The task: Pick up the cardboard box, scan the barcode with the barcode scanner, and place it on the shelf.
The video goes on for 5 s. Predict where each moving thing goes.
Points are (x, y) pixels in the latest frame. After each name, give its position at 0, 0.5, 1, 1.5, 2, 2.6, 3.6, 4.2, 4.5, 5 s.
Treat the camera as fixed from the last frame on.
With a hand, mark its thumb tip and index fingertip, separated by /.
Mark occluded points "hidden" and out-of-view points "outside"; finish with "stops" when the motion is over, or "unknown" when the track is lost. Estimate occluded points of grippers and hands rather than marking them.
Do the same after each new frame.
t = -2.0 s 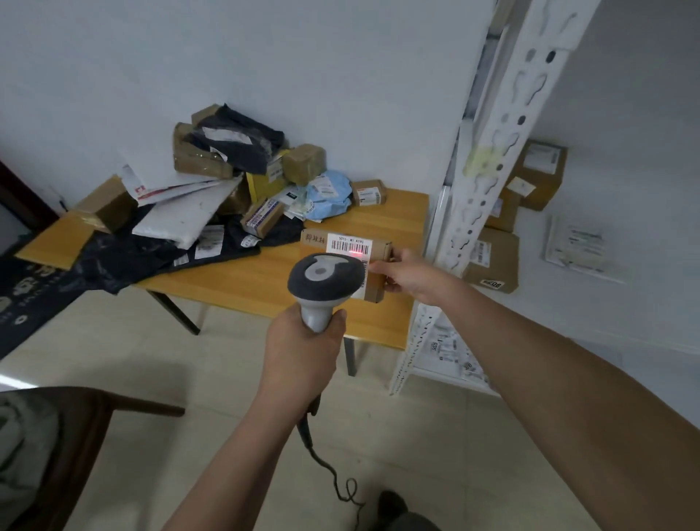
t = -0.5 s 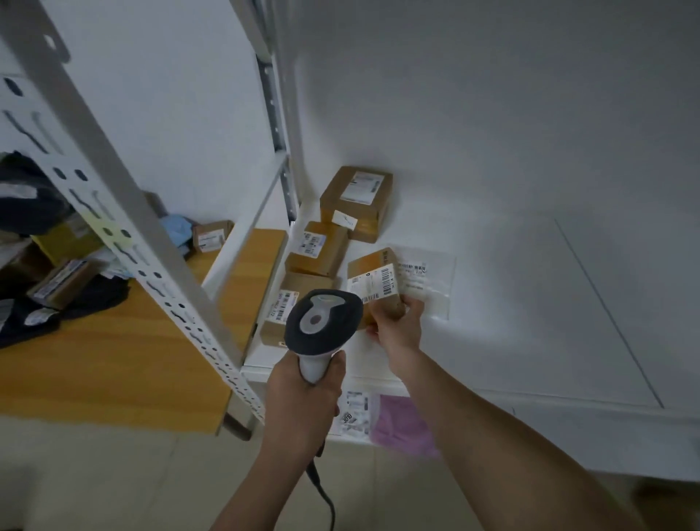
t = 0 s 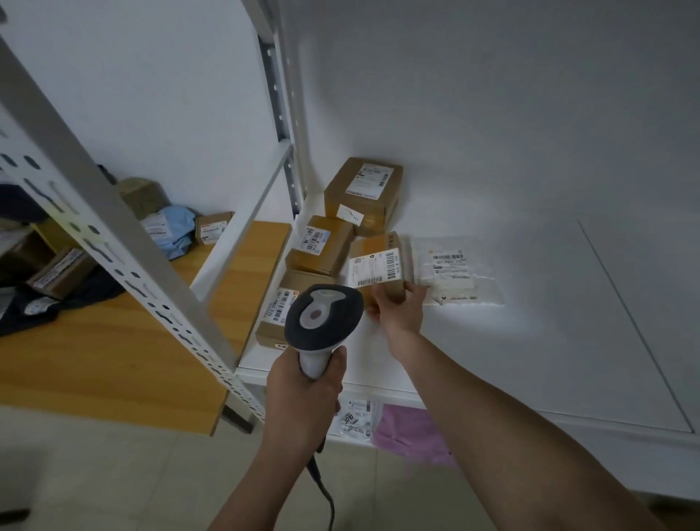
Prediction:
gray and black barcode scanner: (322, 330) (294, 336) (179, 370) outside outside outside outside outside outside outside
taped cardboard box with 010 label: (142, 197) (142, 197) (142, 197) (142, 197) (142, 197) (142, 197) (145, 217) (143, 234) (132, 241) (119, 238)
left hand: (336, 346)/(332, 374) (306, 353)/(302, 380) (194, 392)/(187, 423) outside outside outside outside outside outside outside
right hand: (377, 286)/(400, 284) (364, 303)/(364, 283) (300, 328)/(332, 287) (73, 450)/(121, 413) outside (53, 219)/(80, 208) (109, 207)/(135, 205) (114, 234)/(134, 210) (96, 223)/(129, 219) (98, 230)/(130, 218)

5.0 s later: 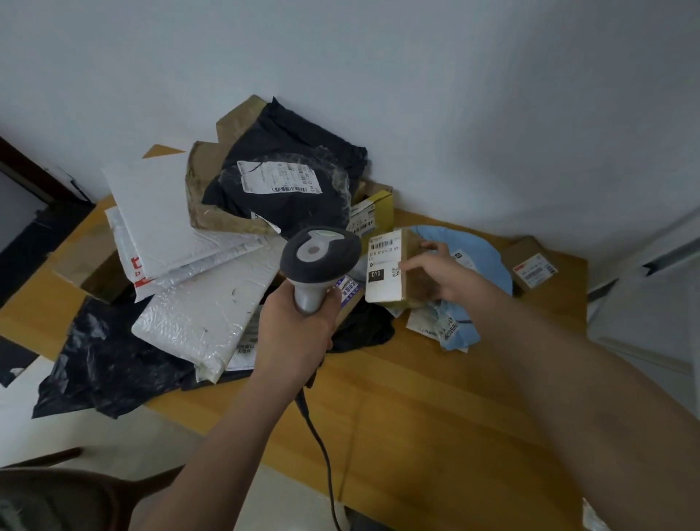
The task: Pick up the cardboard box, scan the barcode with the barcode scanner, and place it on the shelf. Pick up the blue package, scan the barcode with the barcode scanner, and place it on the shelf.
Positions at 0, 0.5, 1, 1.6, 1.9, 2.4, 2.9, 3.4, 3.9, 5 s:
gray and black barcode scanner: (318, 266) outside hidden hidden hidden hidden hidden hidden hidden hidden
taped cardboard box with 010 label: (396, 268) (393, 339) outside outside outside outside outside outside outside outside
left hand: (333, 287)/(327, 306) outside unknown
right hand: (397, 270)/(418, 247) (411, 395)/(435, 326) outside outside outside outside outside outside outside outside

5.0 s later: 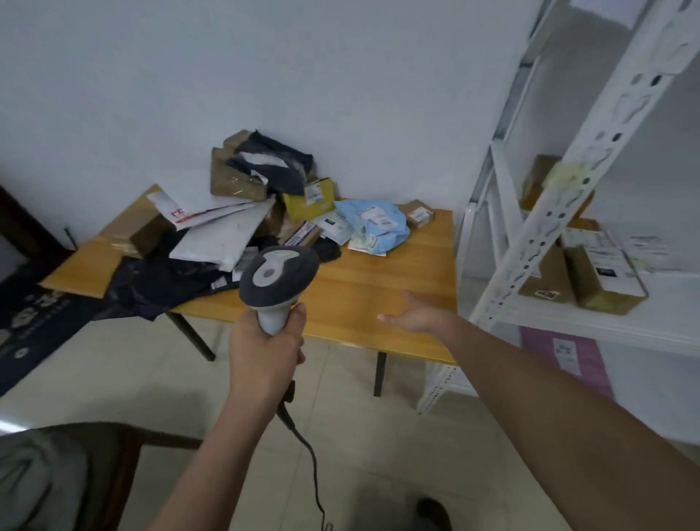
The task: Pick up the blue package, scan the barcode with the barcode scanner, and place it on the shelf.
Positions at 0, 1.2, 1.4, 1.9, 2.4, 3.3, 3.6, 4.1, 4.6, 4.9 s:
gray and black barcode scanner: (278, 287) (302, 187) (307, 183) (316, 190) (326, 199) (292, 250) (274, 293) (276, 298) (295, 298) (305, 311)
light blue mailer bag: (374, 224) (366, 201) (366, 198) (359, 211) (363, 216) (347, 251) (327, 269) (323, 269) (350, 270) (362, 279)
left hand: (298, 302)/(296, 323) (310, 193)/(306, 204) (314, 190)/(310, 200) (322, 198)/(317, 208) (332, 209)/(328, 215) (304, 263)/(298, 279) (289, 310)/(282, 335) (290, 316)/(280, 343) (314, 321)/(299, 352) (323, 331)/(305, 372)
right hand: (374, 317)/(400, 291) (383, 231)/(395, 235) (394, 233)/(397, 232) (385, 231)/(402, 225) (364, 252)/(370, 259) (352, 265)/(360, 262) (343, 272)/(352, 269) (335, 271)/(343, 263) (352, 270)/(360, 263) (361, 276)/(369, 268)

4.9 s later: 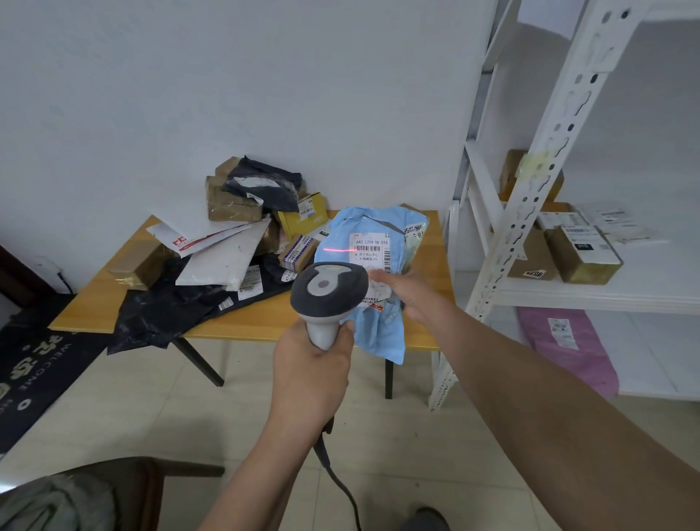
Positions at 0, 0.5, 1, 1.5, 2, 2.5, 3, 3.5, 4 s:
gray and black barcode scanner: (328, 301) (364, 320) (459, 324) (626, 312) outside outside outside (644, 374) (637, 376)
light blue mailer bag: (371, 272) (405, 287) (492, 310) (656, 340) outside outside outside (663, 370) (649, 368)
left hand: (346, 317)/(336, 352) (381, 339)/(371, 375) (479, 345)/(467, 380) (643, 330)/(640, 354) outside outside outside (655, 384)/(658, 396) (647, 384)/(650, 396)
right hand: (366, 274)/(371, 267) (397, 287)/(403, 278) (470, 311)/(474, 300) (613, 341)/(609, 335) outside/(695, 360) outside outside (649, 368)/(644, 364) (632, 391)/(626, 375)

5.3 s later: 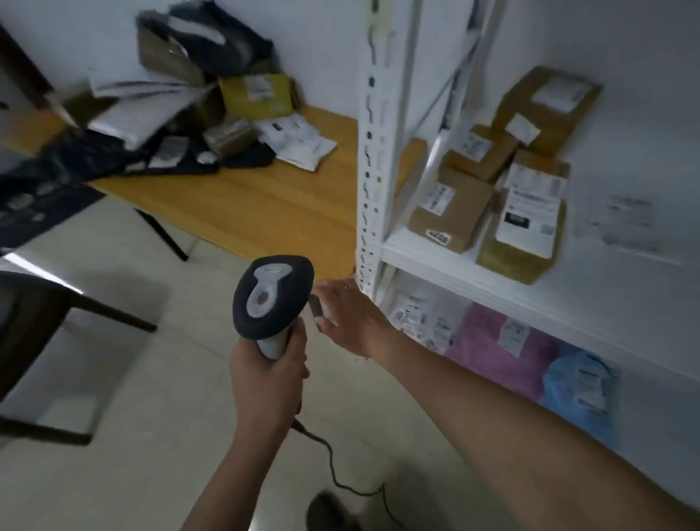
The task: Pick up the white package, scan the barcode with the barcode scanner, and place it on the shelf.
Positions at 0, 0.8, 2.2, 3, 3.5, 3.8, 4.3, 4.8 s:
gray and black barcode scanner: (273, 307) (160, 102) (180, 100) (168, 102) (170, 121) (150, 133) (109, 185) (177, 225)
small white packet with blue-marked label: (307, 151) (307, 151) (252, 135) (244, 129) (251, 148) (247, 157) (250, 189) (341, 221)
left hand: (294, 320)/(298, 351) (171, 111)/(167, 130) (181, 112)/(172, 127) (175, 121)/(157, 132) (180, 143)/(159, 155) (161, 158)/(134, 171) (125, 212)/(89, 235) (183, 261)/(158, 291)
right hand: (321, 316)/(313, 288) (287, 150)/(309, 165) (249, 149)/(259, 150) (239, 146)/(246, 145) (247, 167)/(258, 167) (242, 178)/(254, 177) (238, 218)/(255, 212) (320, 258)/(331, 251)

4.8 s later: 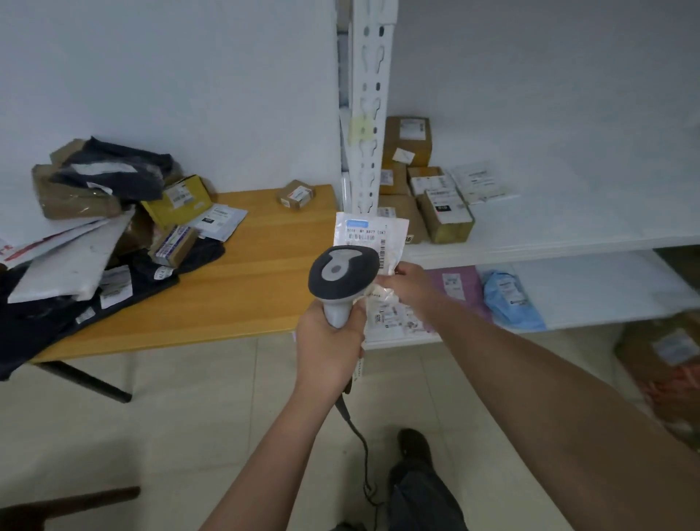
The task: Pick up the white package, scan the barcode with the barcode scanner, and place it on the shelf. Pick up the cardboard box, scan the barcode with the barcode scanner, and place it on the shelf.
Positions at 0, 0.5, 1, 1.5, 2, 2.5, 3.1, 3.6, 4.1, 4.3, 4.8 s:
gray and black barcode scanner: (342, 282) (503, 218) (530, 216) (507, 218) (493, 210) (359, 236) (88, 275) (67, 223) (95, 227) (99, 220) (125, 235)
small white packet with blue-marked label: (371, 251) (532, 219) (507, 225) (494, 218) (493, 212) (493, 212) hidden hidden hidden hidden hidden
slim cardboard box with purple-printed tape: (174, 245) (174, 245) (174, 245) (174, 245) (174, 245) (174, 245) (174, 245) (174, 245) (172, 245) (174, 242) (244, 283)
left hand: (357, 300)/(354, 323) (514, 234)/(514, 256) (540, 227)/(549, 243) (517, 227)/(526, 240) (505, 219)/(511, 232) (373, 244)/(382, 267) (117, 278)/(127, 296) (86, 227)/(92, 238) (110, 231)/(113, 239) (114, 225)/(116, 232) (140, 242)/(140, 256)
right hand: (375, 278)/(376, 271) (550, 232)/(547, 231) (524, 229)/(528, 226) (495, 235)/(485, 220) (494, 207)/(492, 191) (387, 250)/(387, 248) (224, 257)/(223, 253) (161, 246)/(170, 228) (161, 259)/(170, 231) (161, 243)/(177, 230) (237, 300)/(235, 276)

